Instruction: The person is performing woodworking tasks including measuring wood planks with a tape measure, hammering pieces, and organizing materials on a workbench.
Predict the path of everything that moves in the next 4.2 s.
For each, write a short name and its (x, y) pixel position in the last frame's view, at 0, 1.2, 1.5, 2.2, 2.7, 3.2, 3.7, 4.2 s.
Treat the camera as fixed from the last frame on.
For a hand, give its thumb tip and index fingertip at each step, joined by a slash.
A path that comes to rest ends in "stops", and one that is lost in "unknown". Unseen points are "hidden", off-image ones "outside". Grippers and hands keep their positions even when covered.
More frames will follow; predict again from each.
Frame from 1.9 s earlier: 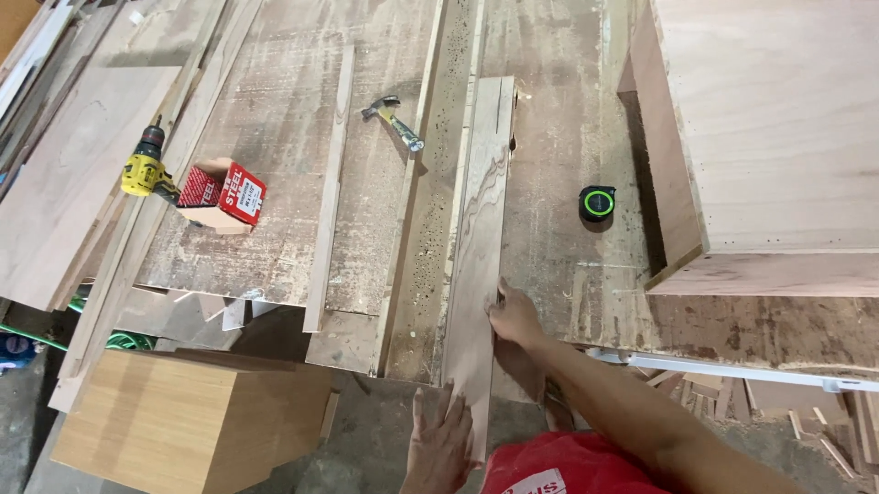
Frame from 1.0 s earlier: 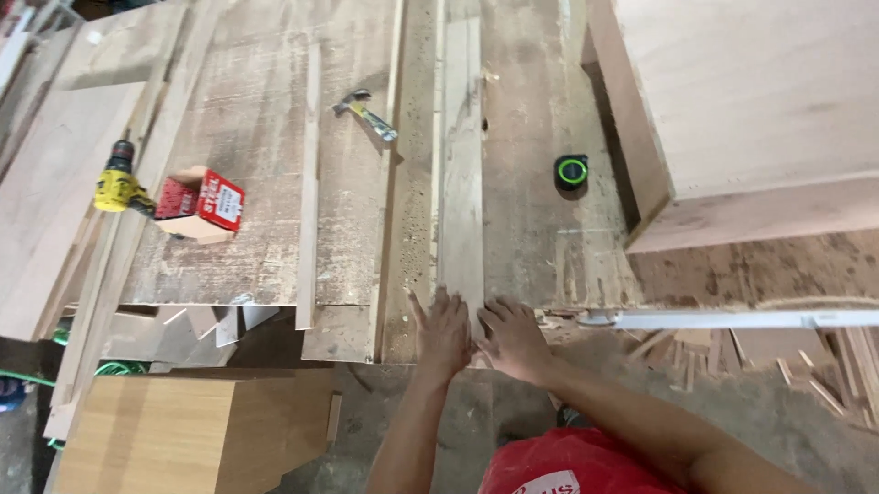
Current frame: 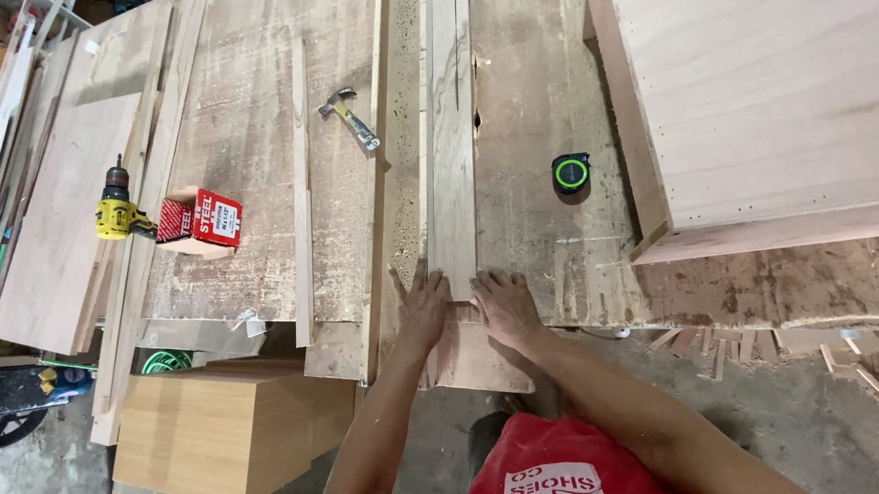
wide wooden plank: (452, 140) (450, 70) (453, 54) (452, 38) (450, 35) (451, 30) (448, 21) (445, 11)
left hand: (440, 302)/(445, 282) (436, 188)/(442, 180) (434, 173)/(443, 155) (432, 159)/(442, 137) (431, 142)/(442, 126) (436, 129)/(442, 110) (434, 125)/(442, 101) (436, 116)/(443, 94)
right hand: (478, 303)/(471, 284) (540, 340)/(545, 364) (580, 346)/(580, 345) (590, 341)/(585, 334) (593, 331)/(580, 324) (593, 325)/(582, 318) (600, 307)/(584, 305) (594, 318)/(584, 312)

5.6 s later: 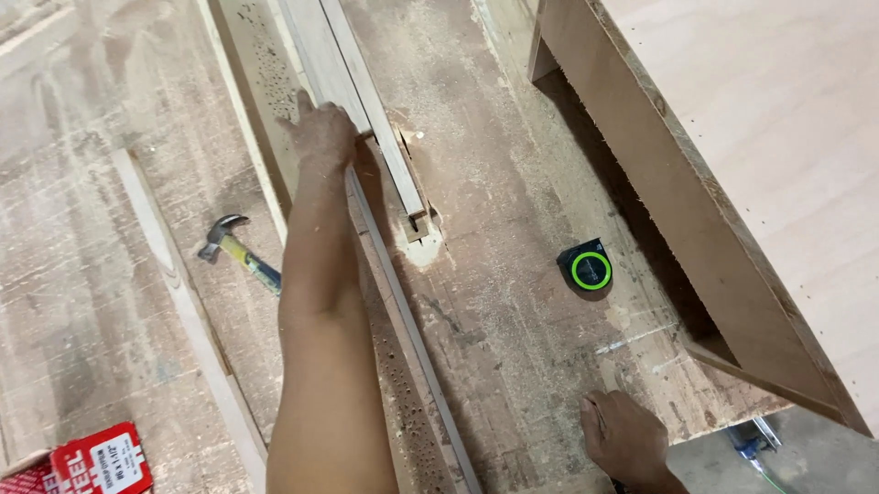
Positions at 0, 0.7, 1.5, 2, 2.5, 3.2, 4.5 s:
wide wooden plank: (319, 55) (316, 28) (289, 34) (79, 237) (159, 330) (167, 342) (166, 377)
narrow wooden offcut strip: (365, 89) (365, 89) (365, 89) (365, 89) (365, 89) (365, 89) (459, 278)
left hand: (330, 145)/(340, 133) (339, 87)/(327, 81) (286, 60)/(281, 49) (121, 374)/(134, 382) (242, 492)/outside (269, 466)/(212, 491) (261, 471)/(221, 475)
right hand: (587, 406)/(588, 401) (583, 394)/(585, 407) (575, 398)/(586, 398) (580, 401)/(588, 391) (584, 405)/(584, 390) (450, 212)/(453, 200) (548, 448)/(587, 441)

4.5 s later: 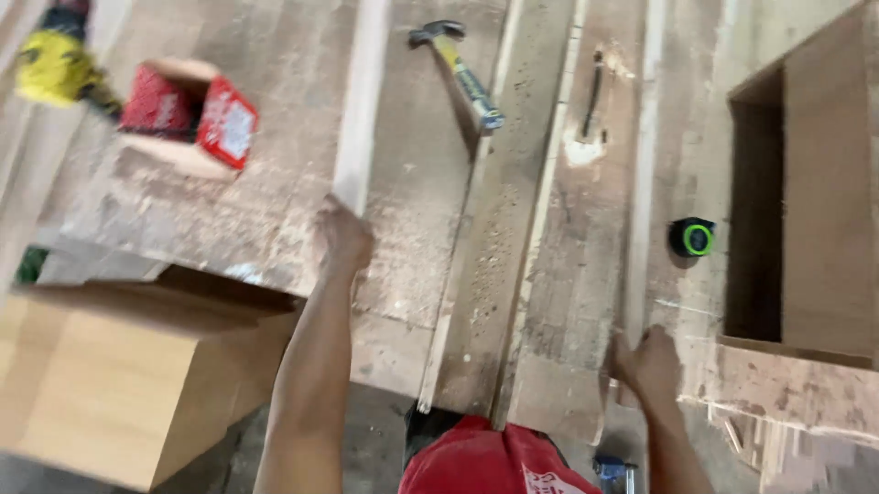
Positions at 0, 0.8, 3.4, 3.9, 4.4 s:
wide wooden plank: (363, 89) (52, 446) outside (9, 377) (39, 388)
long thin wooden strip: hidden outside (8, 449) (17, 455) (44, 460)
narrow wooden offcut strip: (644, 172) (390, 382) hidden hidden hidden
left hand: (363, 219)/(328, 199) outside (135, 458)/(105, 477) (121, 489)/(121, 490) outside
right hand: (614, 330)/(639, 345) outside unknown

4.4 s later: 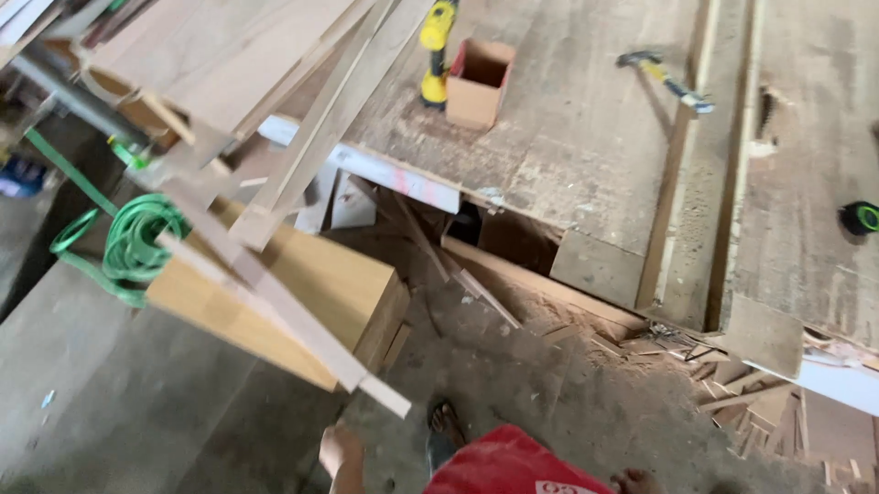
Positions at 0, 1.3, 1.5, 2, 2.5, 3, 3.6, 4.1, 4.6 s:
left hand: (345, 435)/(343, 429) (674, 471)/(659, 402) (567, 439)/(554, 411) (457, 479)/(465, 481) (491, 461)/(486, 459) (511, 429)/(506, 430) (782, 354)/(778, 355) outside outside
right hand: (613, 472)/(620, 476) (775, 430)/(650, 425) (764, 466)/(664, 470) (676, 493)/outside outside outside outside outside outside

